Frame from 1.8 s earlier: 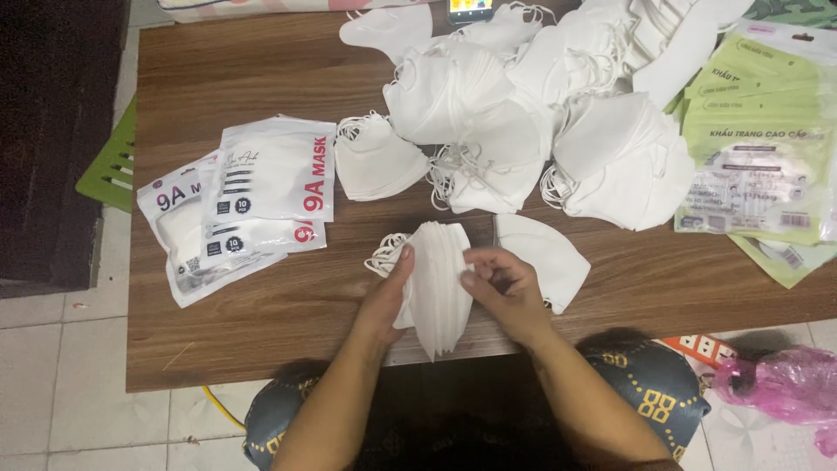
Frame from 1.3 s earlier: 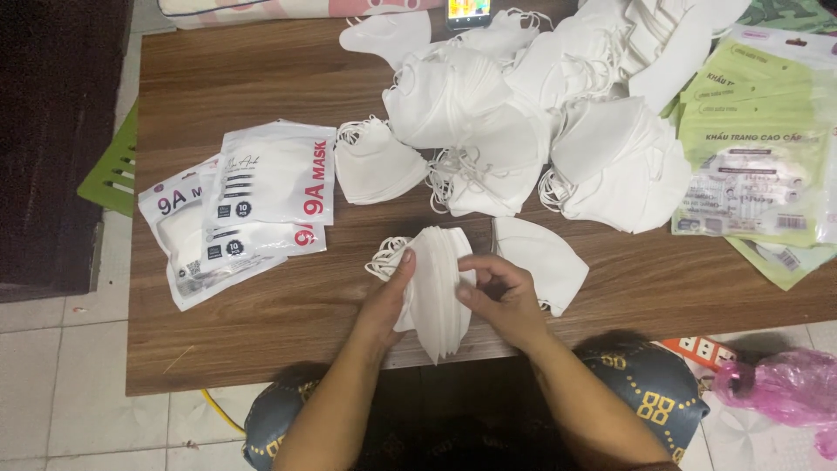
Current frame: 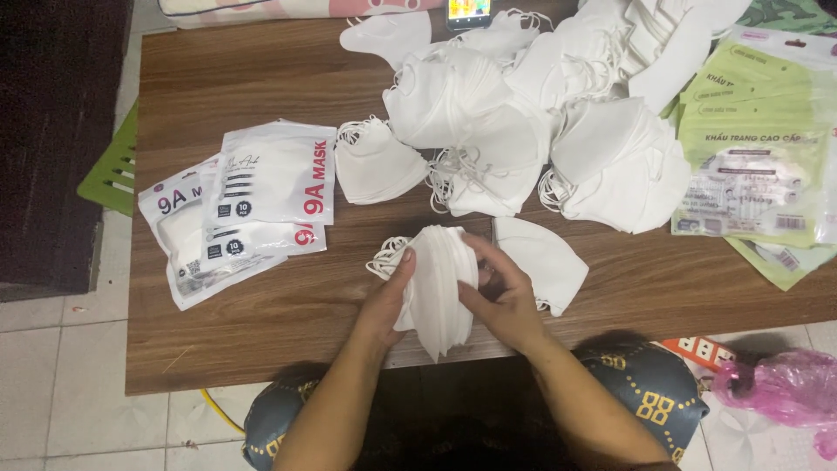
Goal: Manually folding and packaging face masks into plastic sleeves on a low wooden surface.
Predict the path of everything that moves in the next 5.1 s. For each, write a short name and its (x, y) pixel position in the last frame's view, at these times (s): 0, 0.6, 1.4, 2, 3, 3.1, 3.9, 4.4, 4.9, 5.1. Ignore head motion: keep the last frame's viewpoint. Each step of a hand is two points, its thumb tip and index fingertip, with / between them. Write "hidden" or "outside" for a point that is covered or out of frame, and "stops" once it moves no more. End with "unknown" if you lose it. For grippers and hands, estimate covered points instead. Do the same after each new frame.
thick stack of white masks: (438, 290) (437, 291) (437, 291) (438, 292) (440, 294) (439, 294) (439, 294) (440, 288) (433, 280) (439, 266)
left hand: (409, 257)/(424, 259) (409, 257)/(418, 259) (409, 255)/(419, 255) (411, 257)/(417, 256) (414, 259)/(420, 256) (413, 258)/(420, 255) (416, 261)/(420, 259) (435, 262)/(411, 248) (434, 324)/(406, 221) (434, 323)/(400, 227)
right hand: (452, 284)/(460, 238) (459, 278)/(456, 252) (468, 281)/(454, 268) (463, 283)/(459, 266) (460, 284)/(454, 253) (473, 280)/(457, 256) (469, 273)/(456, 249) (454, 295)/(473, 220) (466, 285)/(457, 269) (473, 273)/(463, 256)

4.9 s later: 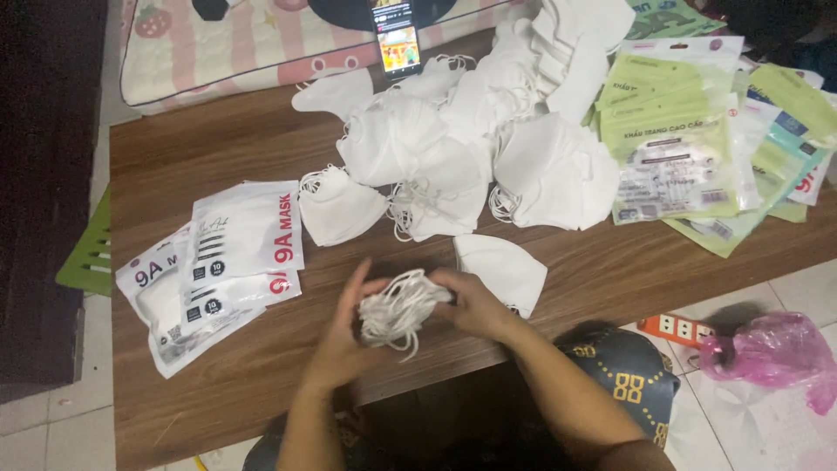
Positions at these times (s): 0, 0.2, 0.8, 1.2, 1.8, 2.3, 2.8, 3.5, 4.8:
thick stack of white masks: (399, 309) (405, 295) (413, 298) (252, 276) (201, 298) (165, 312) (165, 303) (181, 305) (485, 240)
white 9A mask bag: (674, 174) (674, 174) (674, 174) (679, 176) (726, 142) (381, 284) (362, 312) (644, 129) (346, 283)
green mask bag: (670, 154) (670, 154) (670, 154) (676, 151) (733, 123) (384, 289) (360, 319) (573, 131) (583, 155)
left hand: (403, 351)/(364, 257) (407, 351)/(364, 264) (403, 323)/(401, 308) (292, 303)/(293, 275) (235, 313)/(244, 280) (203, 326)/(202, 290) (201, 317)/(195, 280) (216, 320)/(221, 282) (382, 343)/(371, 295)
right hand: (433, 309)/(422, 295) (438, 297)/(427, 283) (448, 307)/(443, 294) (681, 205)/(689, 203) (684, 176)/(711, 161) (336, 347)/(314, 320) (400, 300)/(401, 247) (698, 168)/(696, 175) (489, 241)/(500, 233)

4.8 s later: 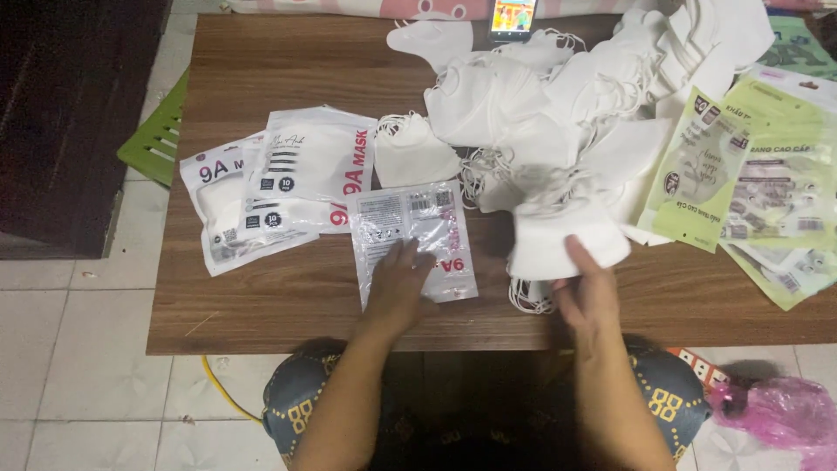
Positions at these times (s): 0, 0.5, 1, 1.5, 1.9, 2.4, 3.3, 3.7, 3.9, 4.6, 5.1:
thick stack of white masks: (565, 235) (594, 237) (600, 239) (603, 240) (483, 286) (467, 284) (459, 275) (459, 308) (447, 318) hidden hidden
white 9A mask bag: (412, 245) (403, 250) (415, 270) (431, 274) (413, 273) (410, 274) (453, 292) (451, 329) (440, 343) (291, 166) (300, 175)
left hand: (434, 311)/(432, 262) (441, 290)/(439, 278) (444, 267)/(446, 269) (477, 289)/(451, 268) (459, 283)/(455, 272) (438, 269)/(437, 272) (494, 323)/(494, 304) (427, 312)/(375, 249) (419, 327)/(414, 308) (315, 225)/(322, 167) (455, 270)/(465, 242)
right hand: (573, 238)/(579, 233) (601, 245)/(604, 227) (612, 246)/(608, 225) (615, 248)/(611, 223) (501, 288)/(497, 268) (474, 292)/(479, 273) (451, 299)/(452, 287) (450, 300)/(446, 285) (458, 300)/(452, 284) (562, 257)/(568, 231) (540, 268)/(549, 240)

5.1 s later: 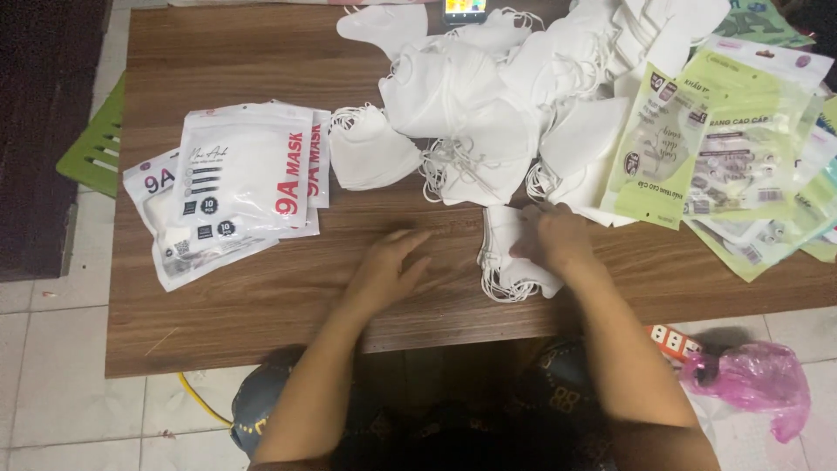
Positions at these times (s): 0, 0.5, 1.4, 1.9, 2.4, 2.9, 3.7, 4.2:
white folded mask: hidden (483, 281) (434, 255) (453, 277) (457, 281) (436, 255) (430, 248) (444, 270)
left hand: (424, 260)/(433, 230) (449, 267)/(451, 247) (414, 241)/(420, 236) (432, 261)/(440, 256) (441, 269)/(449, 260) (423, 251)/(427, 237) (414, 246)/(419, 235) (428, 259)/(436, 254)
right hand: (515, 249)/(523, 219) (481, 272)/(479, 259) (505, 222)/(503, 213) (468, 268)/(465, 258) (465, 268)/(463, 259) (511, 237)/(514, 214) (502, 236)/(499, 225) (463, 260)/(462, 252)

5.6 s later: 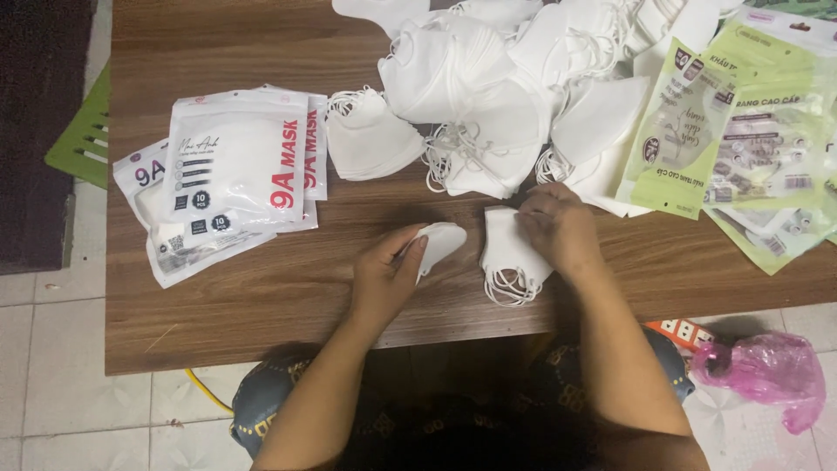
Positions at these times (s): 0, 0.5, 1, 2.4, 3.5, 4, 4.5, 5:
thin stack of white masks: (515, 249) (515, 249) (515, 249) (515, 249) (515, 249) (515, 249) (510, 245) (505, 230)
white folded mask: (438, 245) (436, 242) (451, 266) (463, 277) (442, 249) (442, 248) (436, 242) (445, 238)
left hand: (422, 241)/(427, 228) (419, 239)/(422, 227) (430, 253)/(439, 245) (450, 264)/(446, 249) (420, 244)/(432, 233) (422, 247)/(432, 234) (419, 244)/(428, 230) (447, 259)/(445, 247)
right hand: (526, 219)/(521, 212) (524, 228)/(528, 219) (482, 251)/(481, 243) (475, 250)/(475, 243) (528, 232)/(531, 215) (525, 233)/(525, 218) (526, 235)/(526, 224) (482, 257)/(482, 245)

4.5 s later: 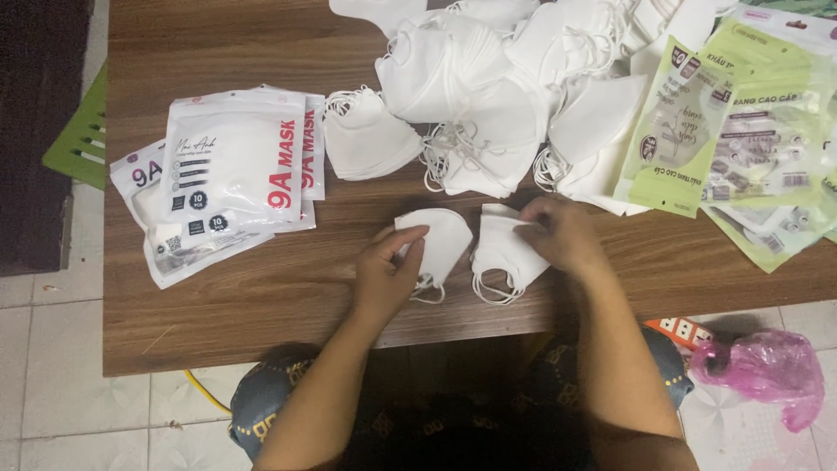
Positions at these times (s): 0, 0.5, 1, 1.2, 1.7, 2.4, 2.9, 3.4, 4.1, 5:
thin stack of white masks: (510, 246) (505, 231) (505, 231) (501, 243) (504, 254) (472, 277) (468, 278) (469, 279) (233, 229) (40, 213)
white folded mask: (435, 243) (444, 239) (437, 246) (437, 247) (434, 246) (448, 259) (453, 263) (454, 260) (344, 207) (235, 192)
small pile of white masks: (370, 136) (370, 136) (370, 136) (370, 136) (370, 136) (370, 136) (370, 136) (370, 136) (370, 136) (359, 103)
left hand: (419, 245)/(428, 231) (447, 260)/(445, 248) (419, 237)/(427, 236) (419, 239)/(429, 239) (418, 240)/(426, 237) (430, 252)/(442, 253) (434, 255)/(447, 258) (432, 247)/(442, 252) (333, 216)/(334, 219) (199, 218)/(202, 206)
right hand: (525, 236)/(525, 225) (482, 258)/(481, 246) (511, 234)/(515, 212) (515, 237)/(519, 213) (510, 232)/(511, 218) (481, 253)/(483, 243) (474, 253)/(478, 244) (479, 255)/(482, 244) (467, 240)/(466, 233) (406, 137)/(381, 91)

